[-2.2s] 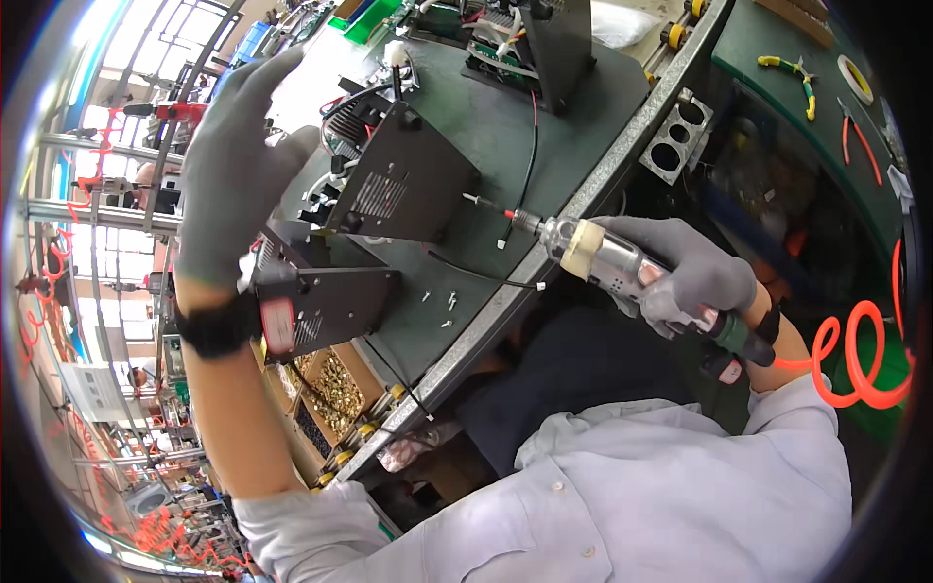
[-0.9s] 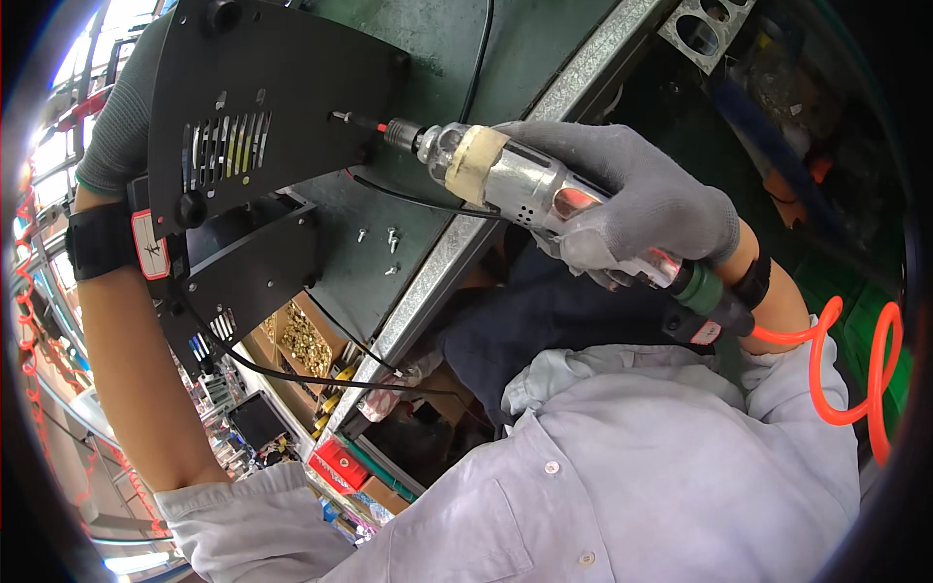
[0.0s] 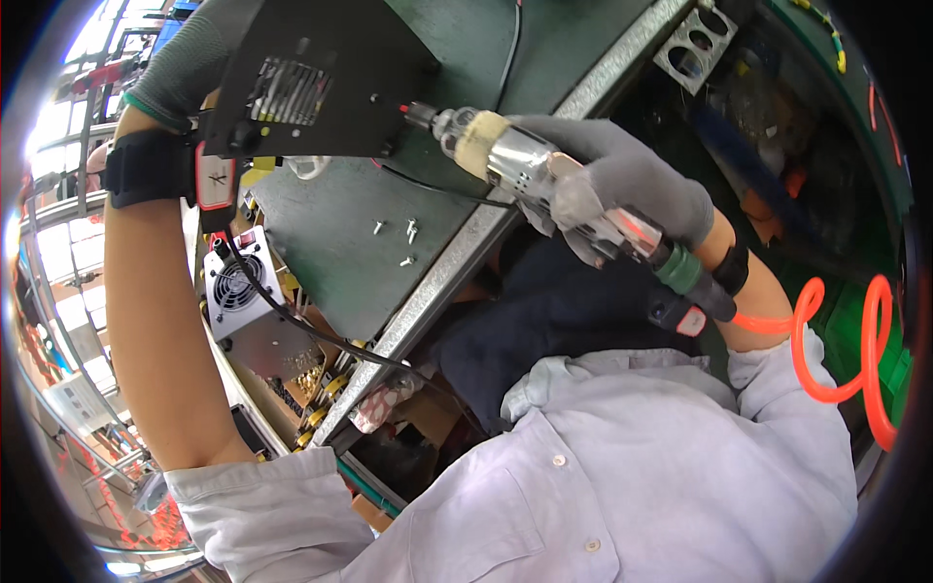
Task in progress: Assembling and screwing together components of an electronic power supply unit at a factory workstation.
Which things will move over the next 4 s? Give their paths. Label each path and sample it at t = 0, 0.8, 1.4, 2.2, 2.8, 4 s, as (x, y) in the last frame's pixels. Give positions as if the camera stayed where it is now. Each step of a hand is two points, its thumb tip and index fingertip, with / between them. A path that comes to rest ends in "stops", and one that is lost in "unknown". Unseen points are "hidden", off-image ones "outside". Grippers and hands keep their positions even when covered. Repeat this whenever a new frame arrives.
pneumatic screwdriver with orange hose: (536, 172) (591, 203) (676, 251) (627, 243) (644, 245) (575, 198)
black power supply chassis: (321, 80) (331, 52) (310, 60) stops
left hand: (308, 29)/outside (293, 43)/outside (391, 184)/(437, 180) (395, 126)/(417, 122) (390, 108)/(407, 103) (410, 134)/(433, 118)
right hand: (554, 214)/(493, 152) (620, 259)/(549, 178) (660, 267)/(597, 195) (655, 303)/(578, 198) (676, 311)/(588, 199) (597, 241)/(530, 175)

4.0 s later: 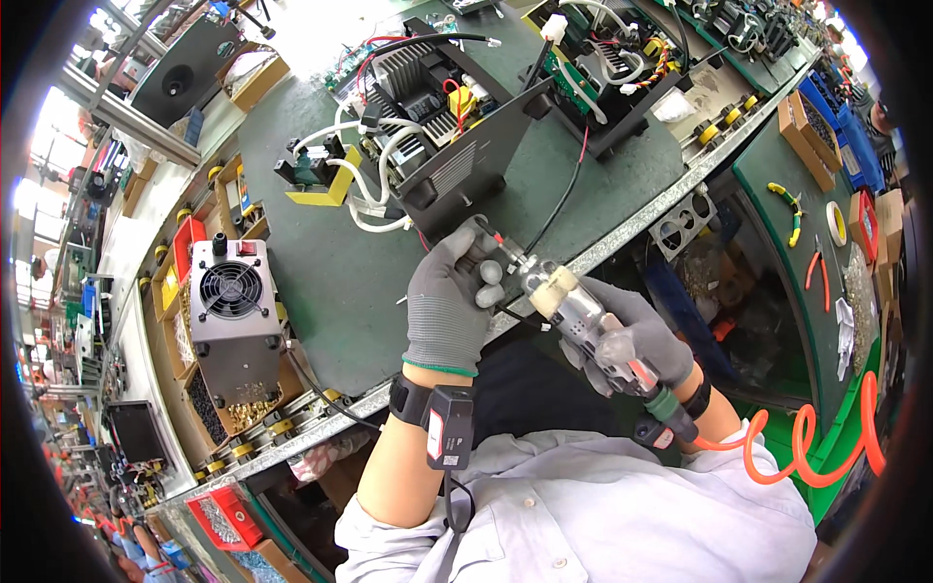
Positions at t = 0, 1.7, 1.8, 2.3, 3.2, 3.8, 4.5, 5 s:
pneumatic screwdriver with orange hose: (586, 324) (688, 249) (687, 218) (614, 152) (581, 82) (689, 254) (587, 279) (583, 279)
black power supply chassis: (445, 146) (445, 146) (445, 146) (475, 146) (456, 162) (446, 148) (404, 153) (393, 155)
left hand: (462, 230)/(482, 223) (368, 167)/(362, 75) (366, 123)/(369, 26) (440, 107)/(463, 66) (426, 120)/(447, 79) (410, 126)/(432, 83) (377, 94)/(393, 73) (362, 95)/(377, 76)
right hand: (606, 355)/(546, 296) (699, 338)/(630, 201) (701, 306)/(630, 168) (573, 185)/(549, 69) (567, 160)/(533, 62) (728, 299)/(639, 224) (614, 312)/(551, 273) (611, 313)/(548, 271)

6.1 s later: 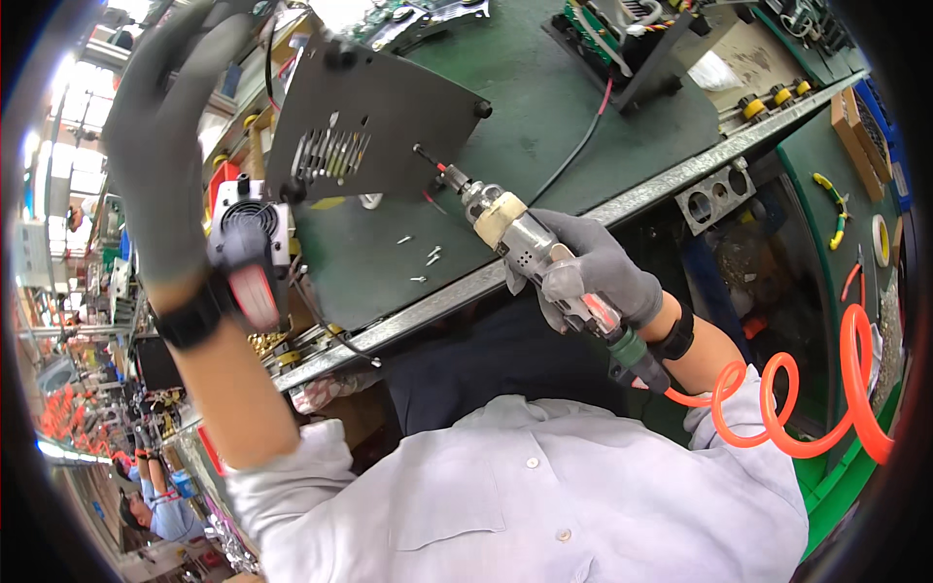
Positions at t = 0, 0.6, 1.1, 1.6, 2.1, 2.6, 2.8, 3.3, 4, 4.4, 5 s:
pneumatic screwdriver with orange hose: (534, 252) (566, 303) (559, 386) (574, 383) (544, 317) (532, 240) (531, 239) (512, 211) (559, 336) (549, 326) (542, 324)
small silver screw: hidden hidden (372, 242) (373, 232) (325, 147) (341, 98) (340, 98) (335, 94) stops
left hand: (218, 71)/(227, 31) (414, 247)/(411, 242) (350, 261)/(346, 244) (346, 247)/(337, 220) (318, 169)/(299, 103) (329, 143)/(327, 128) (328, 138)/(328, 121) (330, 159)/(322, 137) (386, 301)/(417, 297) (417, 281)/(451, 276) (406, 267)/(455, 269)
right hand: (552, 287)/(504, 245) (578, 355)/(537, 289) (581, 472)/(510, 345) (595, 471)/(518, 342) (560, 397)/(500, 295) (552, 321)/(485, 221) (543, 312)/(480, 218) (542, 291)/(475, 213) (572, 371)/(533, 332) (562, 359)/(527, 324) (554, 353)/(518, 323)

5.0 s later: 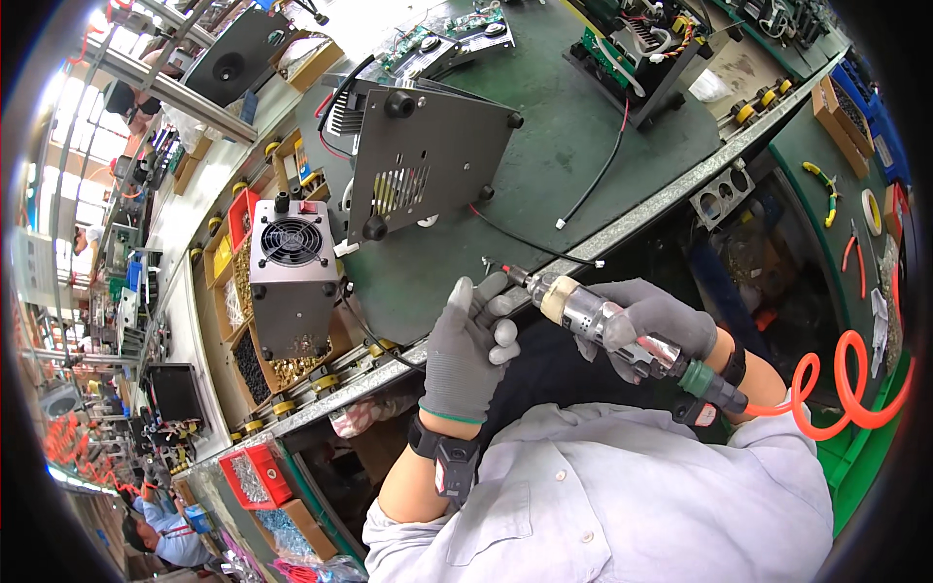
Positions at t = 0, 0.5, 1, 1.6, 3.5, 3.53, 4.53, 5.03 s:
pneumatic screwdriver with orange hose: (595, 318) (615, 335) (635, 231) (617, 195) (760, 298) (762, 296) (730, 196) (710, 211)
black power supply chassis: (420, 156) (420, 156) (420, 156) (430, 147) (438, 141) stops
black power supply chassis: (641, 52) (641, 52) (641, 52) (641, 52) (641, 52) (641, 52) (609, 47) (596, 43)
small silver screw: hidden hidden hidden hidden hidden hidden (689, 98) (659, 108)
left hand: (456, 279)/(502, 279) (460, 251)/(493, 248) (448, 170)/(388, 143) (372, 123)/(359, 150) (627, 153)/(655, 182) (640, 152)/(662, 182) (599, 90)/(596, 69) (577, 76)/(575, 52)
right hand: (613, 339)/(569, 322) (642, 369)/(579, 328) (651, 266)/(604, 231) (633, 221)/(585, 191) (780, 344)/(713, 285) (782, 341)/(717, 282) (748, 218)/(699, 190) (732, 231)/(678, 199)

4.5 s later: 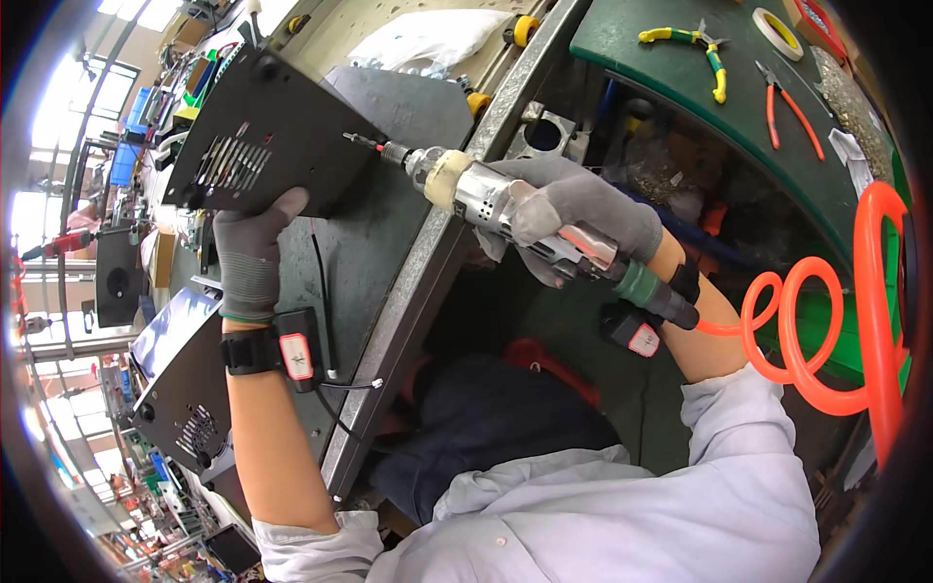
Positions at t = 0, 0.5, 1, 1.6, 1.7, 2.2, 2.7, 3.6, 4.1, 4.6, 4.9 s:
pneumatic screwdriver with orange hose: (499, 201) (481, 240) (464, 256) (426, 261) (415, 263) (425, 273) (424, 268) (424, 261) (526, 298) (557, 320) (624, 423)
black power supply chassis: (270, 138) (256, 148) (270, 148) (288, 142) (284, 139) (305, 129) (306, 131) (318, 116) (283, 177) (300, 162) (328, 162)
small silver screw: (348, 136) (329, 180) (318, 190) (305, 185) hidden hidden hidden hidden hidden hidden hidden
left hand: (298, 186)/(289, 160) (268, 196)/(258, 166) (287, 189)/(281, 181) (300, 182)/(291, 168) (300, 183)/(293, 170) (308, 178)/(301, 164) (312, 177)/(306, 152) (316, 166)/(306, 145) (348, 260)/(325, 227) (384, 289)/(361, 258) (389, 292)/(378, 264)
right hand: (523, 232)/(465, 210) (503, 271)/(450, 236) (471, 263)/(431, 240) (431, 297)/(404, 256) (425, 298)/(404, 271) (439, 298)/(410, 273) (431, 309)/(408, 261) (416, 299)/(406, 243) (526, 329)/(496, 268) (544, 374)/(530, 285) (579, 388)/(555, 297)

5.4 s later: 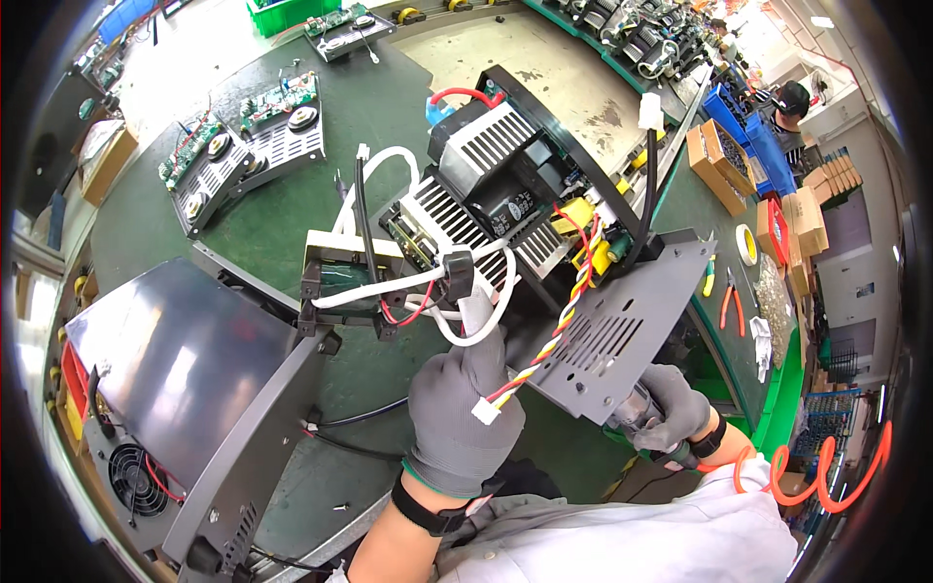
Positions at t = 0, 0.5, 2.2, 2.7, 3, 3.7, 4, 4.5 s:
pneumatic screwdriver with orange hose: (639, 415) hidden (590, 494) (601, 500) (638, 510) (677, 487) (690, 466) (678, 405)
black power supply chassis: (547, 240) (541, 248) (517, 275) (517, 275) (517, 275) (517, 275) (517, 275) (496, 259)
left hand: (515, 367)/(491, 336) (506, 380)/(491, 342) (342, 491)/(331, 467) (331, 495)/(325, 477) (474, 501)/(493, 450) (553, 456)/(602, 436) (645, 375)/(605, 369) (551, 253)/(568, 125)
right hand: (636, 444)/(597, 378) (640, 446)/(598, 389) (615, 522)/(555, 483) (624, 533)/(557, 493) (659, 538)/(589, 504) (699, 517)/(631, 485) (709, 502)/(642, 449) (701, 438)/(637, 391)

